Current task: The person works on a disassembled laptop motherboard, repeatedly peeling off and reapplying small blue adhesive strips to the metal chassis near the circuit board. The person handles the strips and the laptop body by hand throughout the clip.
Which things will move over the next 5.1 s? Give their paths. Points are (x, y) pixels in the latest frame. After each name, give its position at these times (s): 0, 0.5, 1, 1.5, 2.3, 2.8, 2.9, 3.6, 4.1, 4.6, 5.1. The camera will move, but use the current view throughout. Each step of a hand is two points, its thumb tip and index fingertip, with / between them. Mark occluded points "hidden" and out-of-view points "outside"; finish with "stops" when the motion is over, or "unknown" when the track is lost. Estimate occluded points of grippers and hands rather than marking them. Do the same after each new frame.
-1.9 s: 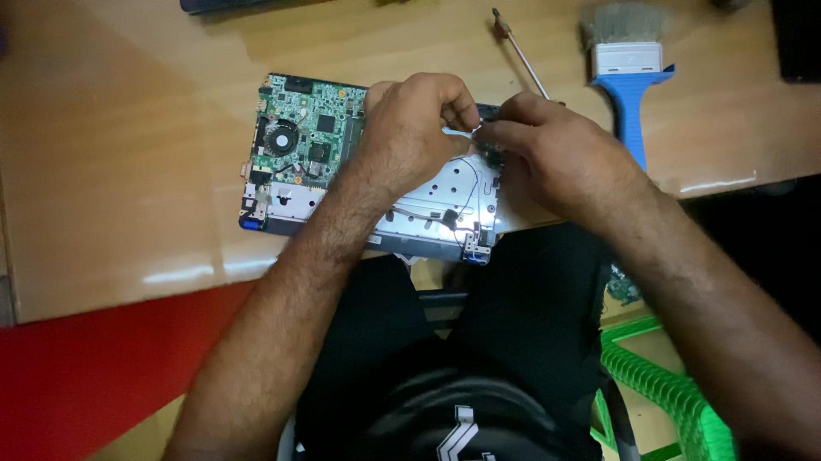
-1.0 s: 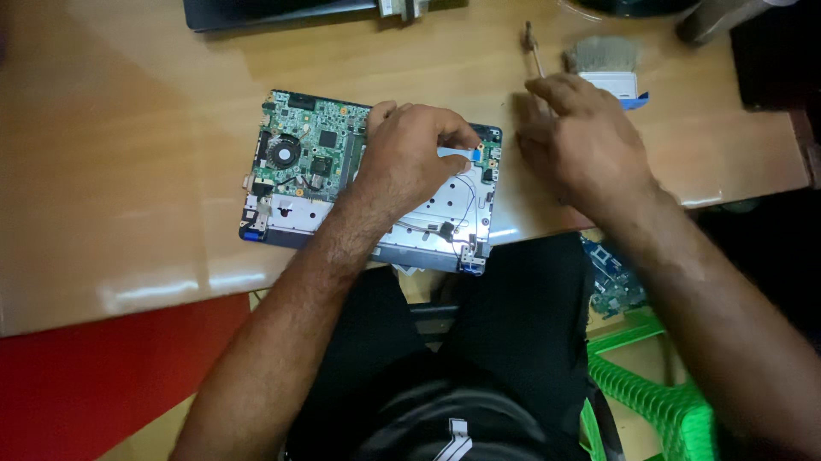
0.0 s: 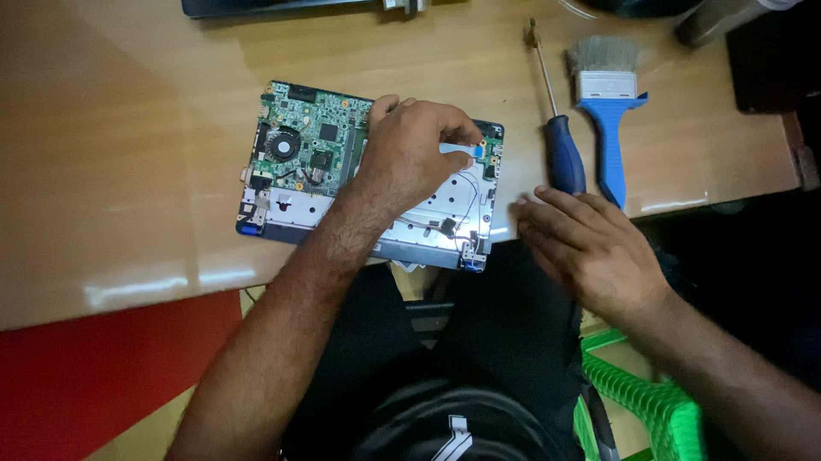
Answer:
tiny black connector clip: hidden (521, 192) (505, 151) (495, 140) (549, 181) (592, 195) (596, 203) (597, 206) (547, 147) (533, 133) (515, 135)
right hand: (532, 244)/(512, 220) (529, 196)/(522, 187) (519, 155)/(501, 153) (503, 150)/(494, 142) (561, 183)/(561, 177) (593, 211)/(603, 174) (599, 223)/(608, 186) (602, 242)/(610, 182) (564, 154)/(545, 144) (538, 136)/(528, 122) (519, 136)/(513, 126)

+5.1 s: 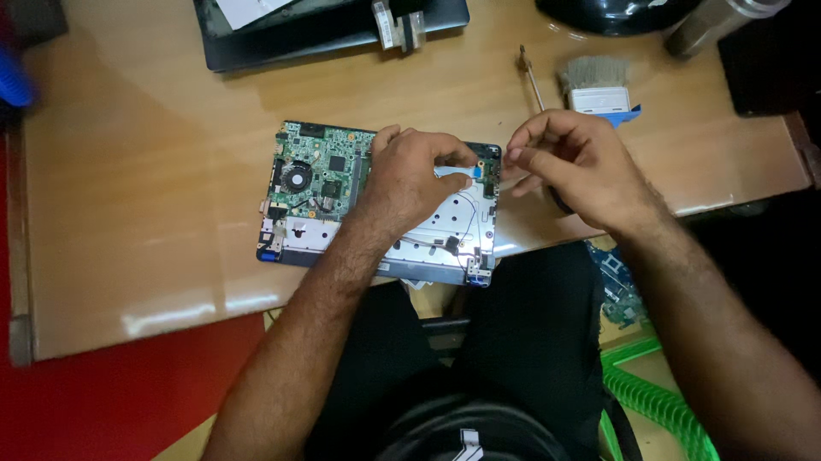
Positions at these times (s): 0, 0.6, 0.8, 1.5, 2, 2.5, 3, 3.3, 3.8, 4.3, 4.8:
tiny black connector clip: (508, 155) (514, 135) (505, 140) (479, 171) (473, 168) hidden hidden hidden hidden hidden hidden
right hand: (512, 156)/(506, 147) (520, 130)/(523, 123) (506, 136)/(515, 125) (497, 178)/(486, 170) (487, 181)/(476, 171) (487, 179)/(474, 163) (485, 180)/(469, 160) (488, 178)/(473, 159) (486, 184)/(474, 158) stops

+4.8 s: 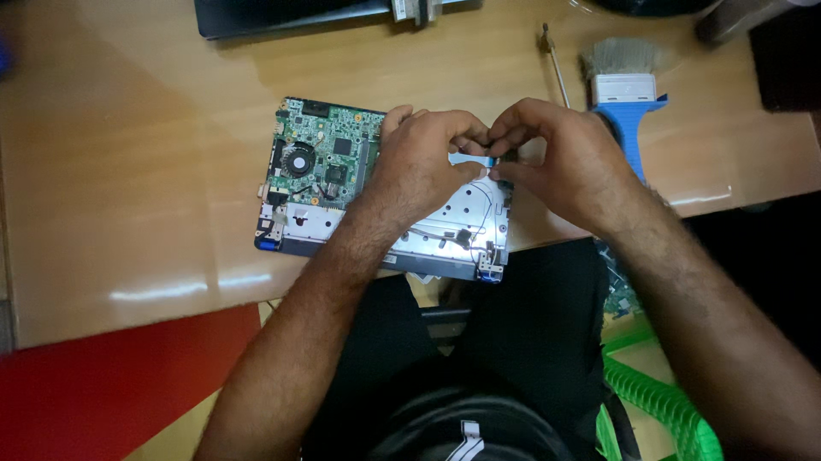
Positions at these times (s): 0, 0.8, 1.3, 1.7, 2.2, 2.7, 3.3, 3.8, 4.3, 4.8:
right hand: (498, 176)/(490, 140) (510, 159)/(494, 135) (508, 162)/(492, 136) (504, 166)/(493, 136) (517, 162)/(492, 139) (508, 167)/(487, 139) (509, 163)/(480, 110) (508, 164)/(476, 120) (511, 173)/(476, 133) (514, 168)/(476, 127)

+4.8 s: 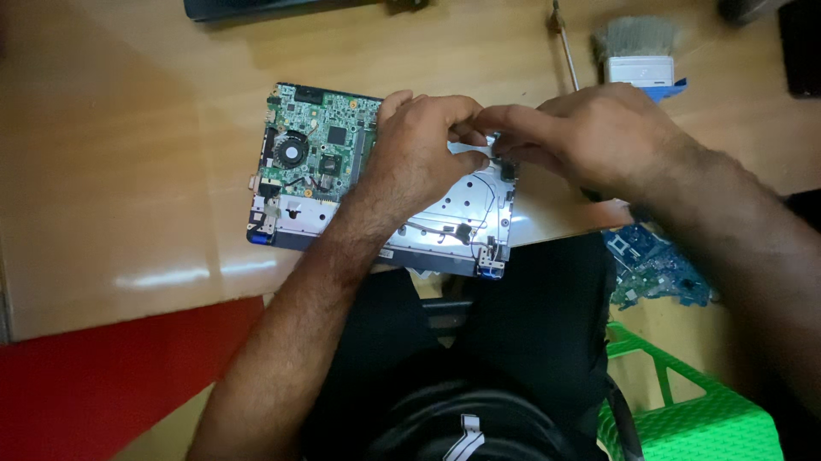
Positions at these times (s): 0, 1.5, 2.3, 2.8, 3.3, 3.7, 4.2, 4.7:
left hand: (486, 162)/(486, 135) (501, 158)/(505, 133) (503, 157)/(505, 148) stops
right hand: (521, 158)/(482, 113) (518, 154)/(511, 117) (548, 183)/(559, 126) (530, 193)/(530, 155) (512, 238)/(511, 202) (498, 248)/(509, 200) (549, 186)/(525, 147) (526, 180)/(501, 148)

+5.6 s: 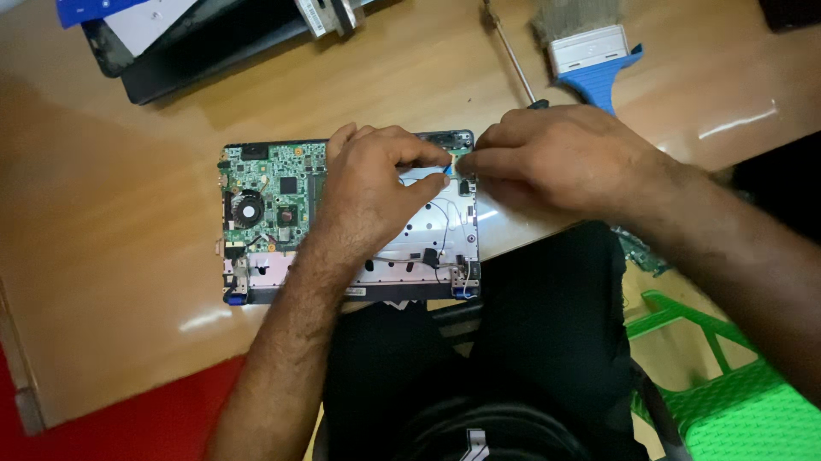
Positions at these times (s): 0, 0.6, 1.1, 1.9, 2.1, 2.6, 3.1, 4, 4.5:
left hand: (448, 178)/(450, 163) (453, 181)/(452, 161) (456, 183)/(450, 163) (448, 186)/(439, 169) (448, 181)/(438, 170) (441, 190)/(435, 173) (441, 188)/(438, 174) (440, 186)/(433, 178) (441, 181)/(438, 171)
right hand: (485, 188)/(462, 162) (462, 174)/(453, 162) (457, 180)/(455, 167) (455, 182)/(448, 165) (448, 181)/(452, 171) (450, 181)/(448, 166) (456, 183)/(449, 165) (465, 183)/(454, 166) (471, 174)/(457, 155)

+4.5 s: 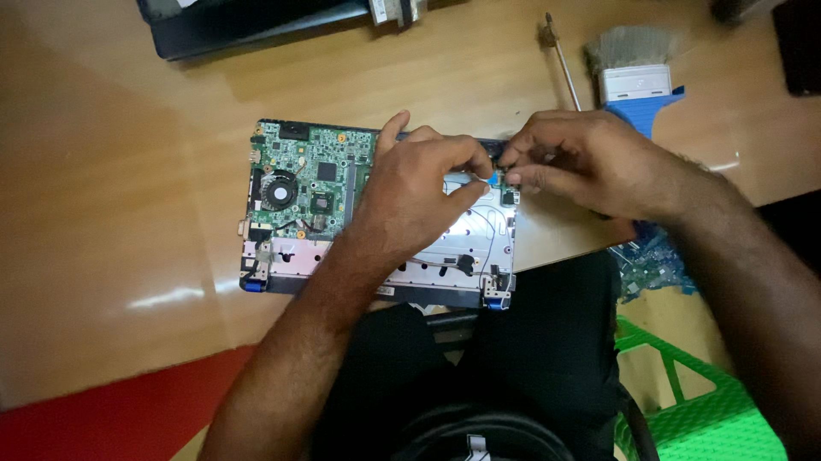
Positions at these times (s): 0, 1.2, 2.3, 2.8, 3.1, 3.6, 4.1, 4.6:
right hand: (517, 186)/(503, 165) (505, 194)/(503, 169) (509, 178)/(500, 165) (513, 184)/(495, 172) (515, 182)/(501, 172) (505, 172)/(494, 166) (506, 188)/(499, 177) (507, 179)/(492, 171)

